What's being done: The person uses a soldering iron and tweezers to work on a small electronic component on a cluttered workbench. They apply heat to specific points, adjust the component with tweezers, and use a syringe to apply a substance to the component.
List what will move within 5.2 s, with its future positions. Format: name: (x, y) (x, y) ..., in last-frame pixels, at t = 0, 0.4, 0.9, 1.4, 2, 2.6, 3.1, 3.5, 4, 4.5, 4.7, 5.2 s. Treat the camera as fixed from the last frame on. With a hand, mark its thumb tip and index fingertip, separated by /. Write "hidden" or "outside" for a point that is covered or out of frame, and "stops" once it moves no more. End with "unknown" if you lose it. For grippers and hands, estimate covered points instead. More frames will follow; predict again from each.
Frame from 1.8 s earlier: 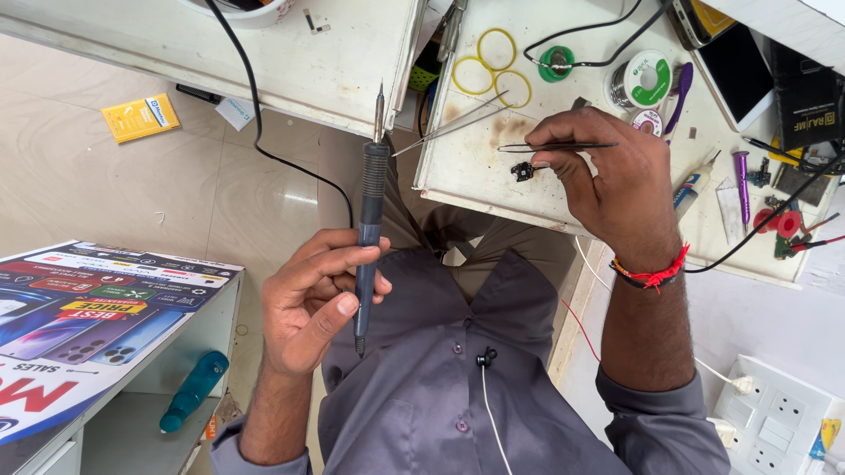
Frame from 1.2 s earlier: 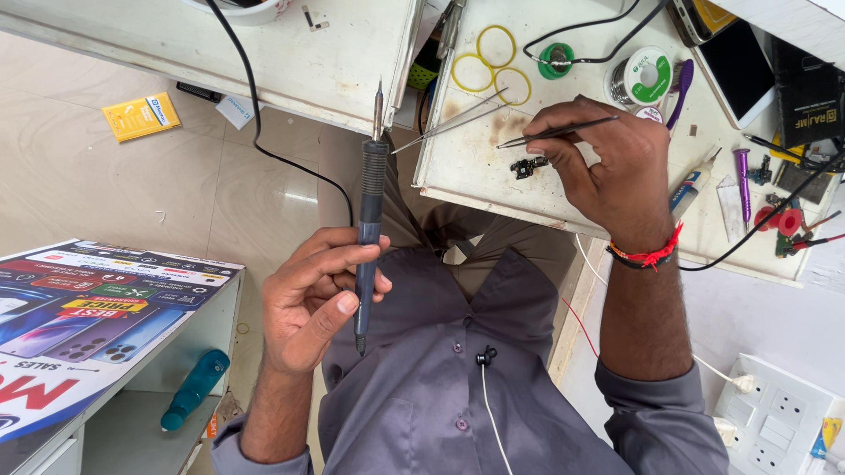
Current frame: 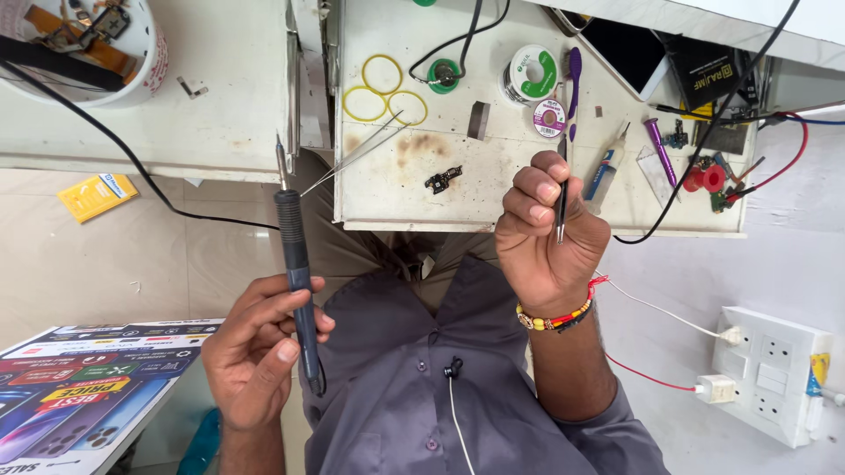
grey soldering iron: (296, 257) (318, 259) (330, 264) (304, 292) (356, 265) (361, 249) stops
black tweezers: (562, 189) (571, 190) (579, 198) (574, 199) (564, 203) (554, 206) (556, 206) (557, 212) (537, 224) (513, 235) stops
left hand: (289, 337)/(298, 290) (306, 322)/(317, 286) (331, 315)/(338, 307) (359, 350)/(326, 340) (364, 295)/(330, 289) (368, 271)/(352, 242) (356, 282)/(350, 260) (350, 288)/(347, 265) (348, 291)/(352, 259) (354, 296)/(357, 262) stops
right hand: (579, 185)/(563, 185) (590, 191)/(576, 182) (570, 202)/(570, 192) (562, 201)/(562, 194) (545, 202)/(550, 198) (531, 202)/(536, 197) (533, 203)/(538, 197) (528, 209)/(541, 203) (521, 226)/(539, 229) (491, 223)/(509, 240) (490, 225)/(508, 242) (485, 222)/(508, 230)

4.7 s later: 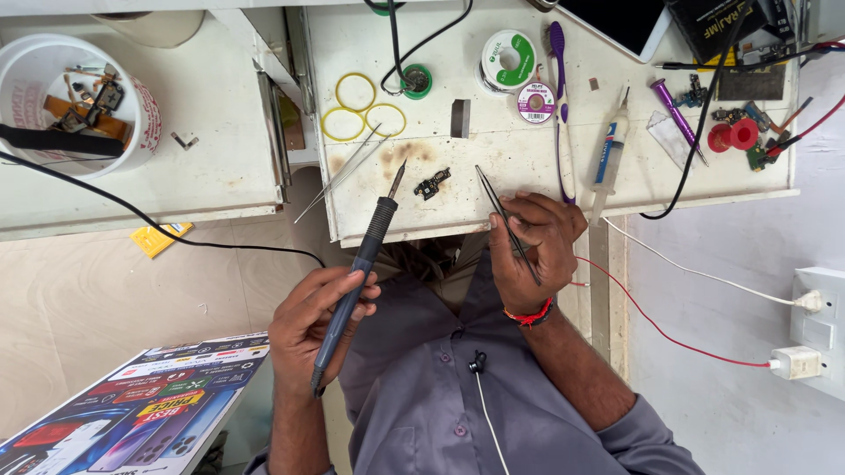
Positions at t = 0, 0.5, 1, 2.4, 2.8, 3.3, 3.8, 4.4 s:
grey soldering iron: (364, 260) (359, 258) (360, 256) (330, 236) (350, 233) (334, 222) (339, 199) (338, 196)
black tweezers: (508, 226) (508, 225) (525, 200) (480, 188) (495, 202) stops
small black circuit board: (432, 183) (432, 183) (432, 183) (430, 187) (447, 175) (439, 176) (447, 172) (436, 169)
left hand: (365, 303)/(358, 272) (363, 302)/(354, 271) (365, 301)/(356, 270) (358, 303)/(347, 268) (340, 283)/(328, 241) (310, 251)/(338, 206) (311, 230)/(337, 186) (309, 227)/(340, 183)
right hand: (494, 215)/(513, 231) (489, 213)/(510, 219) (506, 198)/(521, 195) (452, 180)/(445, 169) (468, 172)/(471, 163) (452, 162)/(439, 140) (454, 144)/(445, 137) (437, 142)/(427, 135)

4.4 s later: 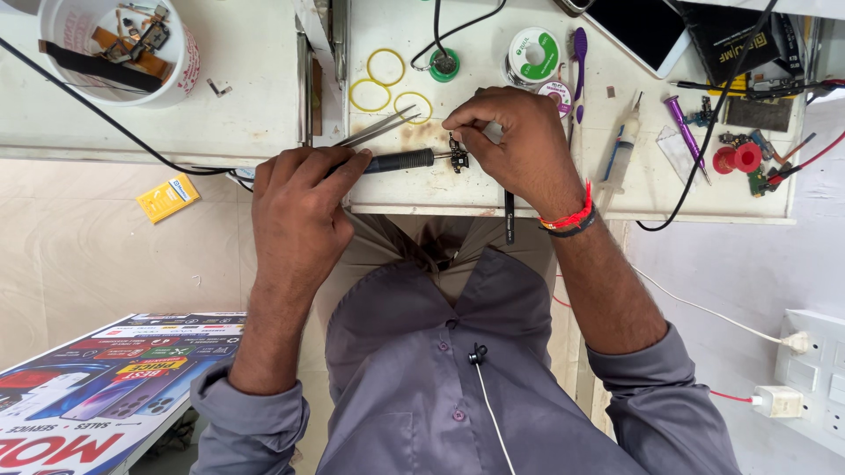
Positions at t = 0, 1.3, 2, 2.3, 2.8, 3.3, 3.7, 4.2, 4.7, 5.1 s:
silver tweezers: (370, 131) (370, 131) (370, 131) (375, 126) (344, 152) (356, 167) (374, 149) (401, 145) (429, 121) (427, 120)
left hand: (327, 193)/(364, 153) (332, 192)/(370, 153) (337, 187)/(374, 150) (344, 146)/(356, 129) (312, 165)/(316, 148) (347, 172)/(334, 165) (385, 156)/(373, 138) (402, 153)/(392, 137) (421, 126)/(418, 108) (423, 130)/(418, 104)
right hand: (460, 130)/(452, 122) (453, 135)/(456, 134) (556, 154)/(557, 142) (553, 199)/(555, 185) (539, 207)/(542, 194) (441, 185)/(460, 124) (443, 185)/(463, 127) (449, 186)/(457, 129) (452, 177)/(458, 126) (451, 179)/(458, 128)

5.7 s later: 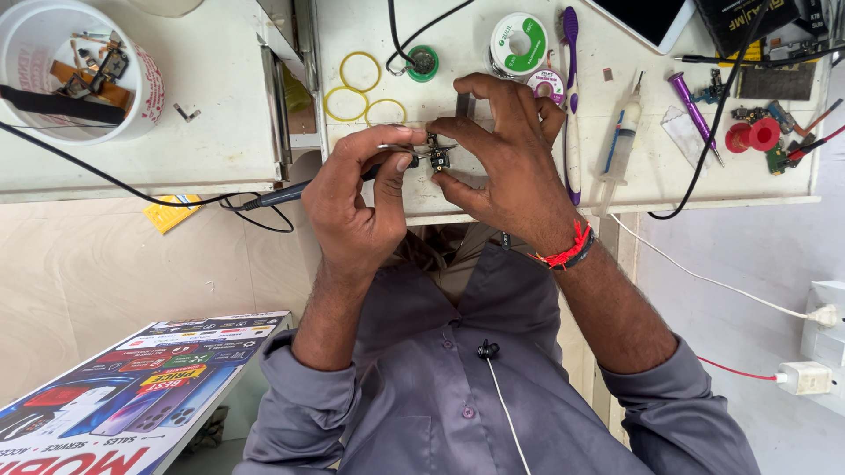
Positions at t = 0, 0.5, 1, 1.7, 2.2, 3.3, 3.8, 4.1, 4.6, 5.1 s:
grey soldering iron: (349, 178) (349, 178) (362, 199) (356, 187) stops
silver tweezers: (405, 148) (414, 158) (409, 162) (403, 147) (406, 158) (394, 158) (382, 155) (381, 150) (380, 148) (388, 142)
left hand: (406, 150)/(401, 131) (419, 162)/(415, 143) (412, 163)/(414, 148) (401, 147)/(404, 129) (413, 164)/(415, 140) (402, 165)/(400, 138) (389, 158)/(383, 134) (385, 154)/(379, 131) (385, 153)/(377, 127) (389, 145)/(383, 121)
right hand: (436, 187)/(437, 133) (436, 186)/(439, 134) (438, 187)/(439, 135) (441, 185)/(438, 138) (441, 185)/(440, 137) (449, 185)/(438, 136) (446, 180)/(440, 131) (454, 182)/(447, 134) (442, 177)/(433, 123) (441, 181)/(432, 126)

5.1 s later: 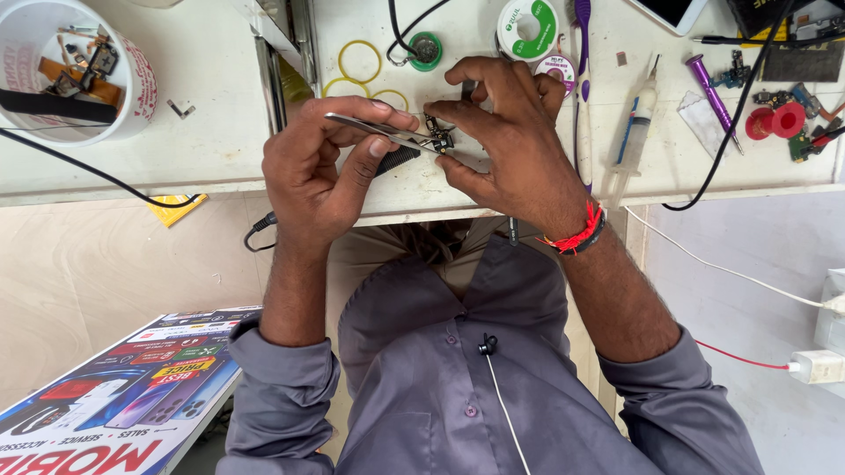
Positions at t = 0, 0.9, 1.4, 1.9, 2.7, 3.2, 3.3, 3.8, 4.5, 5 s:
silver tweezers: (383, 132) (393, 132) (395, 130) (398, 134) (399, 140) (399, 153) stops
left hand: (385, 135)/(378, 110) (396, 134)/(393, 112) (396, 133)/(393, 112) (403, 139)/(400, 117) (408, 148)/(403, 123) (410, 154)/(408, 133) (410, 154)/(408, 133) (404, 150)/(410, 132) (400, 150)/(406, 137) (397, 148)/(403, 139)

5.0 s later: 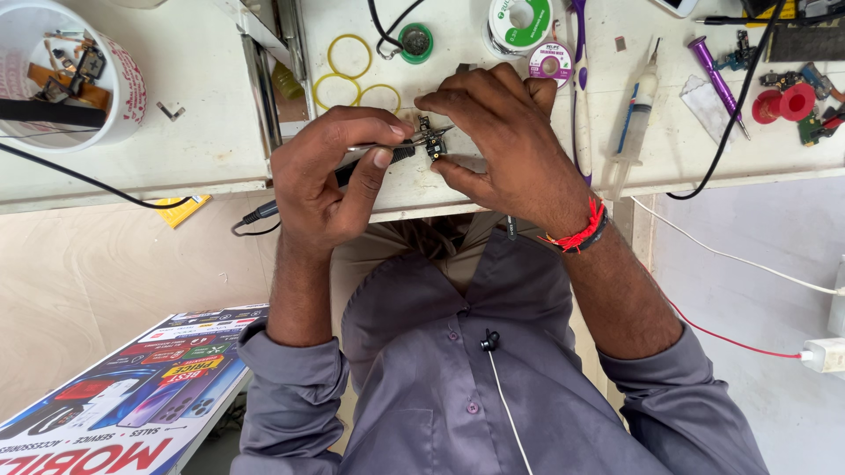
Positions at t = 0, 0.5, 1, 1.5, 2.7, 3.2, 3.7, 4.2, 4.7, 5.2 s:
black tweezers: (511, 226) (511, 226) (511, 226) (511, 226) (548, 126) (514, 108) (504, 104) (521, 116) (546, 78) (553, 74)
right hand: (440, 171)/(424, 102) (440, 173)/(425, 100) (490, 159)/(499, 99) (545, 175)/(494, 160) (527, 126)/(520, 122) (505, 117)/(496, 113) (493, 123)/(495, 116) (502, 126)/(509, 111) (514, 105)/(521, 88) (520, 103)/(530, 89)

